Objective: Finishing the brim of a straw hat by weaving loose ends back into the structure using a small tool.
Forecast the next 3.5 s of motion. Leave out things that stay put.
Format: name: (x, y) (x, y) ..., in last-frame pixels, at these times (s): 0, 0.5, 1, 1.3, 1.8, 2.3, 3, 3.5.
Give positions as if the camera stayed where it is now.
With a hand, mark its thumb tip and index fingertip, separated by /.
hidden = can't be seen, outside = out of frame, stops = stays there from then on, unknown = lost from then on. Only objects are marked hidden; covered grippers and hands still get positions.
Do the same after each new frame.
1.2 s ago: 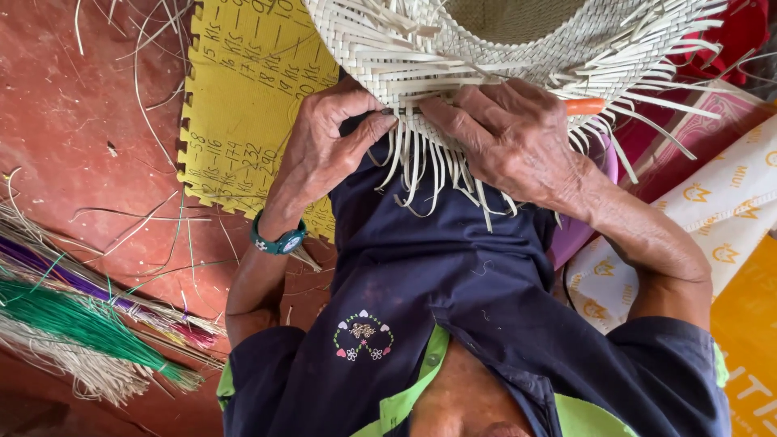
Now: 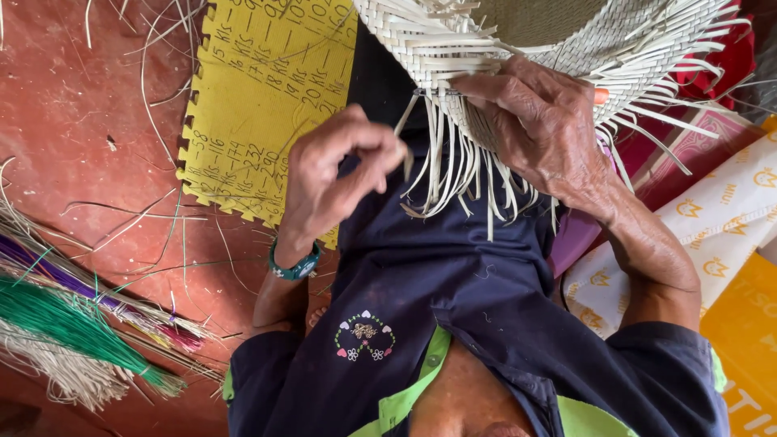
woven straw hat: (534, 51) (531, 52) (527, 54) (527, 54) (528, 55) (523, 62) (518, 63) (516, 71)
orange-handled weaving tool: (599, 96) (596, 101) (589, 102) (589, 102) (590, 103) (605, 120) (617, 125) hidden
left hand: (397, 159)/(394, 157) (405, 113)/(398, 109) (411, 110)/(406, 99) (412, 112)/(404, 98) (415, 114)/(407, 97) (414, 128)/(405, 94) (421, 105)/(413, 118) (401, 103)/(410, 97)
right hand: (477, 100)/(459, 84) (476, 99)/(457, 88) (473, 106)/(450, 90) (473, 105)/(450, 90) (473, 105)/(454, 91) (489, 131)/(454, 107) (508, 146)/(458, 111) (666, 68)/(623, 53)

